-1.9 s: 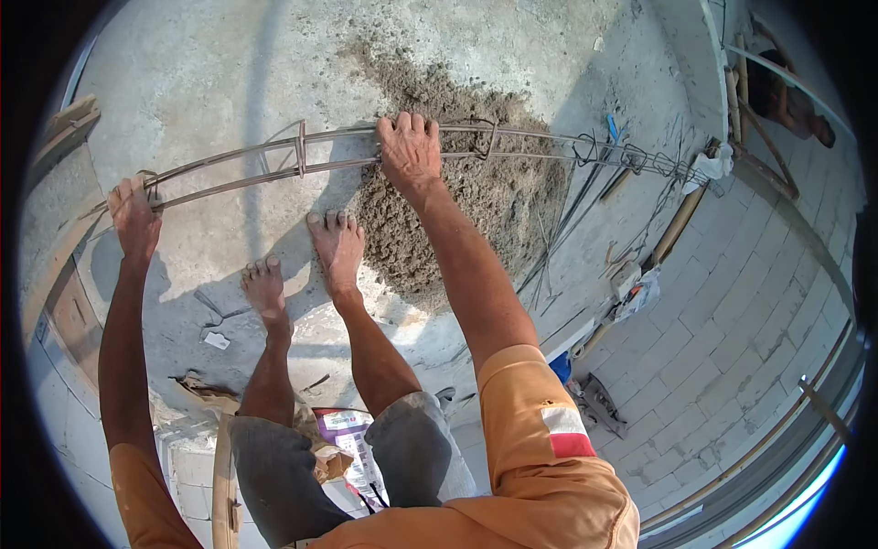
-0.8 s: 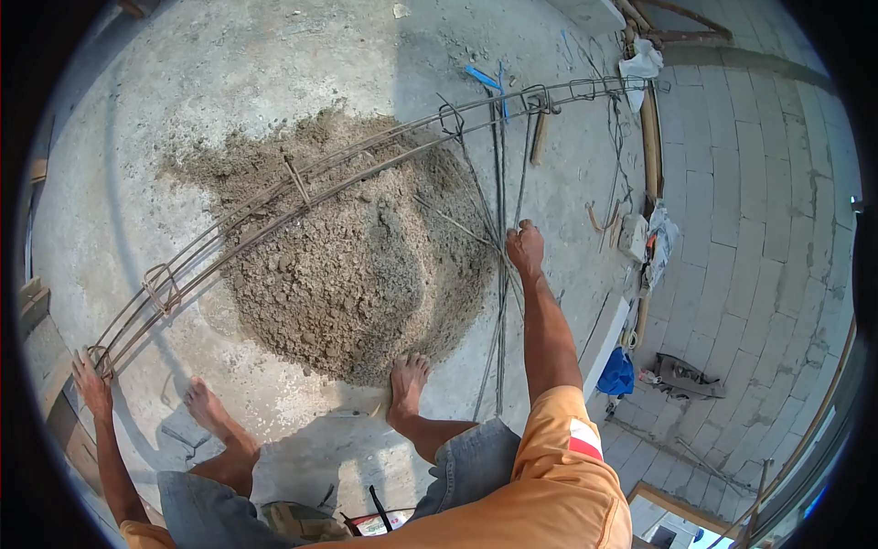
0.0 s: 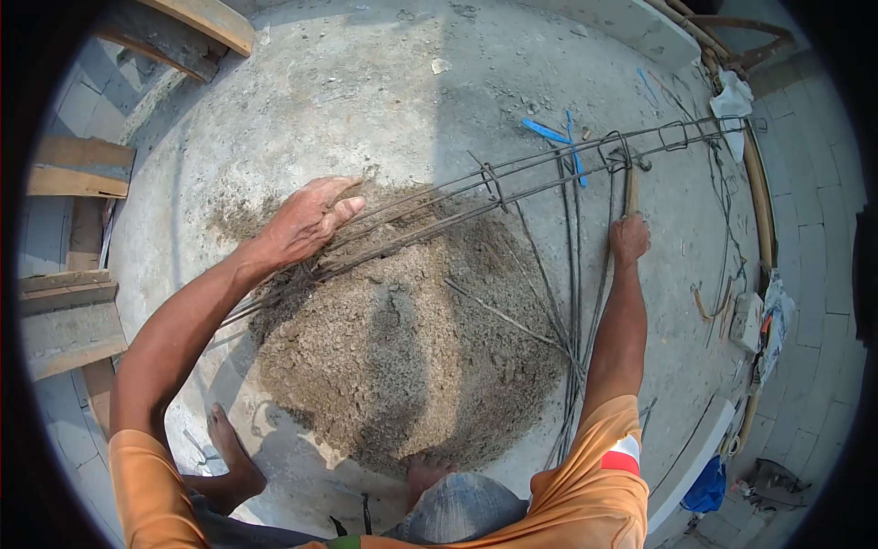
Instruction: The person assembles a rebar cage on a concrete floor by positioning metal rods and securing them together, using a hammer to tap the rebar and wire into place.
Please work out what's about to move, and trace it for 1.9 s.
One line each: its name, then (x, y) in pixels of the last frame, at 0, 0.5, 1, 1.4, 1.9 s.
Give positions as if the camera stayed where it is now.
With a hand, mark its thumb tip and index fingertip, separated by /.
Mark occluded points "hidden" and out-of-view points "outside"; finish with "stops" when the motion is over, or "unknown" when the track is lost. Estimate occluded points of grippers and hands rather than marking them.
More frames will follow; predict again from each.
long rebar cage with stirrups: (373, 231) (371, 224) (310, 248) (263, 284) (249, 289)
claw hammer with wooden handle: (631, 189) (650, 255) (662, 251) (539, 266) (105, 317)
left hand: (362, 200)/(356, 179) (408, 198)/(406, 192) (400, 186)/(395, 174) (180, 364)/(153, 318) (205, 330)/(182, 302)
right hand: (622, 214)/(631, 218) (640, 280)/(651, 277) (650, 240)/(648, 245) (683, 293)/(670, 287) (117, 339)/(131, 293)

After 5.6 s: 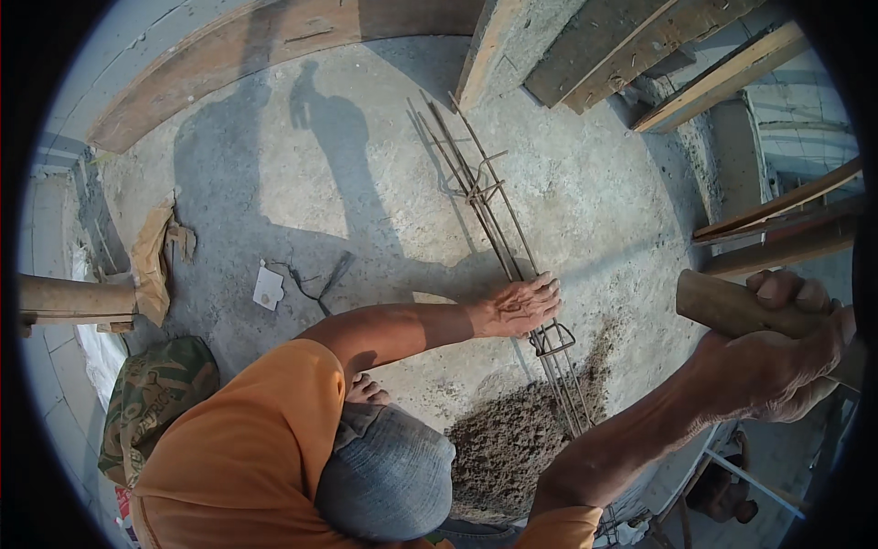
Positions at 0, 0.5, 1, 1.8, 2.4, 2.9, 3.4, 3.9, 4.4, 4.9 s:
long rebar cage with stirrups: (556, 373) (557, 374) (553, 381) (549, 380) (550, 378) (545, 382) (560, 403) (581, 377) (592, 384) (583, 385)
claw hammer with wooden handle: (796, 318) (781, 232) (650, 204) (706, 260) (766, 244) (623, 257) (614, 488) (551, 487) (564, 469) (538, 472)
left hand: (536, 321)/(554, 297) (526, 307)/(552, 294) (522, 295)/(547, 290) (511, 277)/(531, 272) (517, 303)/(539, 291) (519, 309)/(537, 298) (510, 309)/(512, 313) (551, 287)/(551, 271) (560, 301)/(570, 283) (530, 342)/(547, 321)
right hand: (839, 291)/(808, 291) (785, 183)/(763, 214) (616, 201)/(627, 232) (639, 250)/(646, 255) (711, 220)/(689, 236) (591, 267)/(600, 291) (598, 488)/(590, 497) (528, 488)/(522, 495) (538, 465)/(534, 470) (515, 466)/(506, 470)

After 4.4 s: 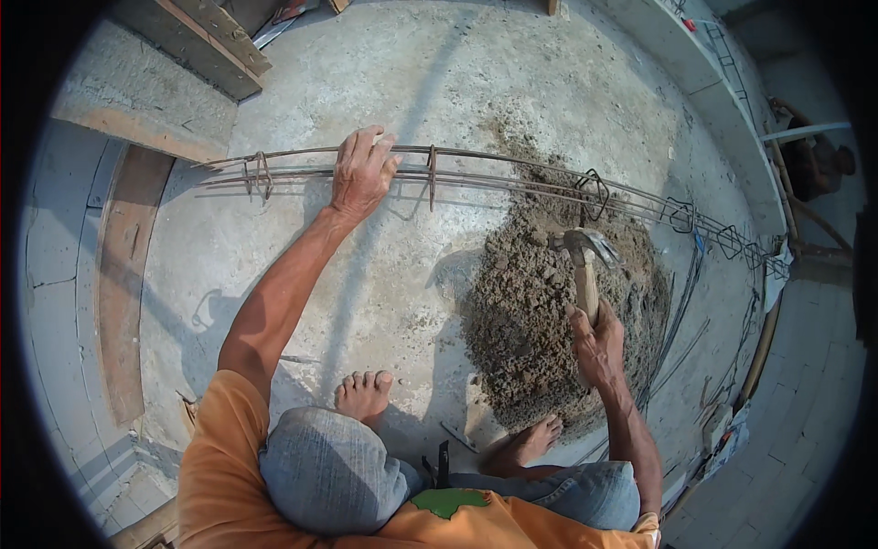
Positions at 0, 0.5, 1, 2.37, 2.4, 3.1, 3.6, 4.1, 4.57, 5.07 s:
long rebar cage with stirrups: (528, 181) (528, 191) (512, 210) (566, 193) (564, 191) (545, 180) (517, 166) (521, 156) (531, 163) (525, 168)
claw hammer with wooden handle: (587, 285) (569, 313) (564, 312) (575, 458) stops
loose steel rod: hidden hidden hidden (643, 321) (643, 321) (640, 335) (688, 395) stops
left hand: (399, 164)/(388, 145) (432, 217)/(417, 187) (439, 192)/(409, 210) (404, 187)/(391, 189) (403, 186)/(392, 188) (398, 199)/(384, 193) (368, 204)/(365, 172) (370, 207)/(368, 174) (377, 209)/(371, 176) (366, 200)/(368, 169)
right hand: (569, 305)/(581, 311) (551, 328)/(557, 337) (558, 318)/(561, 328) (571, 458)/(581, 460) (583, 452)/(593, 454) (622, 407)/(626, 409) (689, 399)/(685, 402) (594, 450)/(601, 446) (600, 449)/(604, 444) (595, 455)/(599, 450)

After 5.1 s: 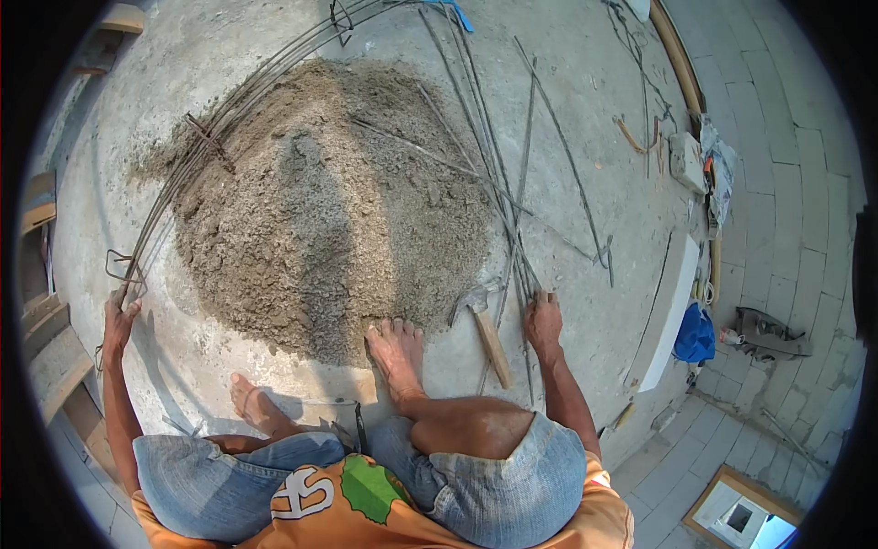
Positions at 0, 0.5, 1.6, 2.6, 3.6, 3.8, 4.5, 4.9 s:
long rebar cage with stirrups: (213, 135) (231, 124) (214, 153) (213, 148) (198, 172) (196, 178) (201, 167) (201, 167)
loose steel rod with bent tip: (494, 199) (494, 186) (454, 179) hidden (164, 226) (167, 230) (173, 231) (166, 236)
left hand: (135, 297)/(125, 277) (145, 291)/(132, 273) (135, 281)/(133, 280) (142, 288)/(140, 290) (152, 289)/(143, 283) (152, 294)/(144, 290) (137, 301)/(121, 292) (133, 306)/(130, 299)
right hand: (533, 302)/(536, 293) (549, 304)/(550, 306) (390, 328)/(398, 298) (565, 212)/(573, 194) (167, 195)/(168, 185) (172, 194)/(172, 183) (171, 207)/(170, 196) (178, 212)/(176, 197)

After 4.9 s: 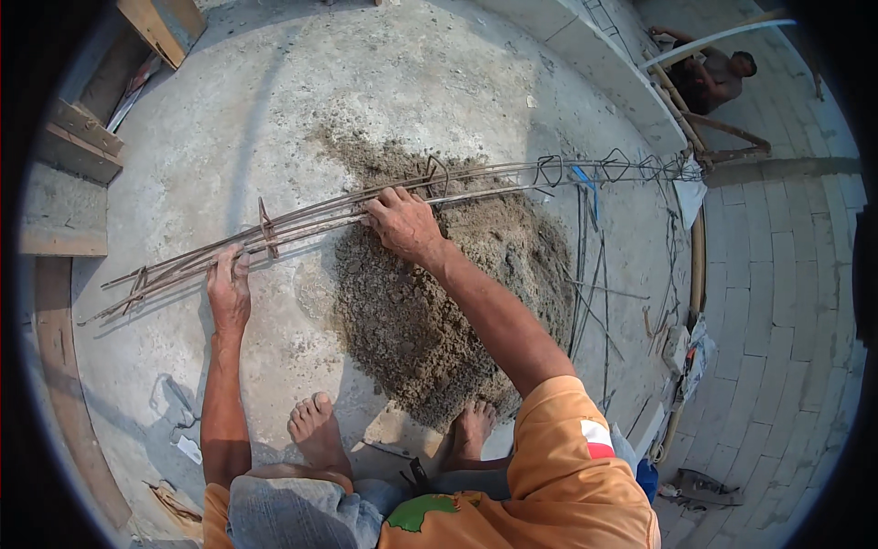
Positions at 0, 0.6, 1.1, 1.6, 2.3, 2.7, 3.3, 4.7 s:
loose steel rod with bent tip: (329, 224) (305, 234) (330, 218) (326, 215) (292, 232) (295, 231) (300, 231) (365, 218)
left hand: (245, 254)/(239, 243) (246, 255)/(239, 246) (258, 260)/(254, 242) (203, 306)/(195, 292) (92, 323)/(100, 305) (93, 313)/(98, 298) (93, 312)/(96, 299) (422, 155)/(424, 148)
right hand: (370, 219)/(375, 205) (383, 214)/(382, 198) (395, 209)/(396, 201) (400, 208)/(399, 199) (406, 209)/(401, 201) (408, 212)/(403, 201) (406, 210)/(396, 199) (378, 212)/(374, 201)

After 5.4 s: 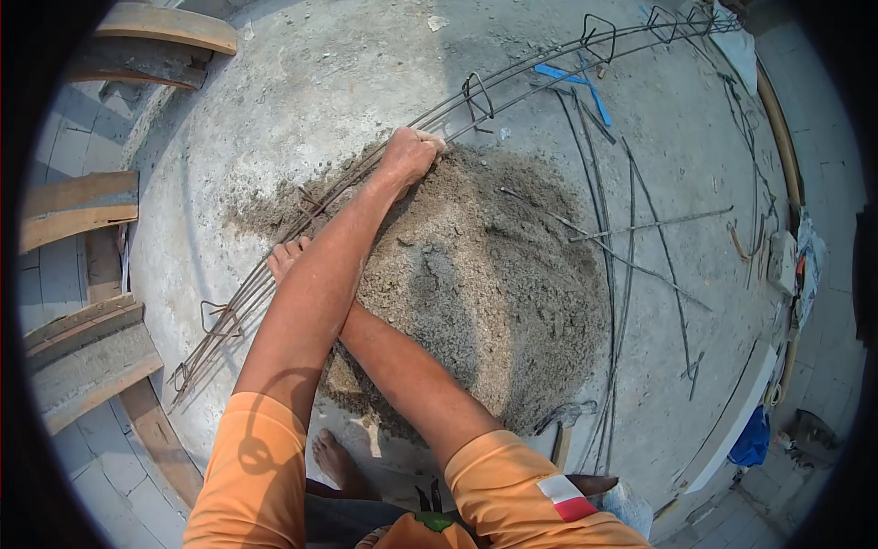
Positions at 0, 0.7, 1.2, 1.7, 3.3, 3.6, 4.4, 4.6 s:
long rebar cage with stirrups: (357, 173) (357, 165) (352, 151) (348, 152) (380, 201) (405, 250) (479, 289) (431, 282)
claw hammer with wooden handle: (561, 439) (561, 439) (561, 439) (561, 432) (596, 450) (637, 488) outside outside
loose steel rod with bent tip: (309, 254) (354, 257) (337, 326) stops
left hand: (448, 140)/(446, 145) (452, 137)/(452, 148) (437, 125)/(435, 134) (424, 120)/(417, 118) (497, 131)/(487, 121) (521, 179)/(510, 158) (636, 207)/(626, 191) (559, 197)/(547, 200)
right hand: (281, 271)/(282, 256) (276, 304)/(273, 295) (583, 378)/(579, 367) (549, 443)/(564, 435) (499, 433)/(511, 423) (556, 483)/(572, 478) outside (712, 540)/(718, 537)

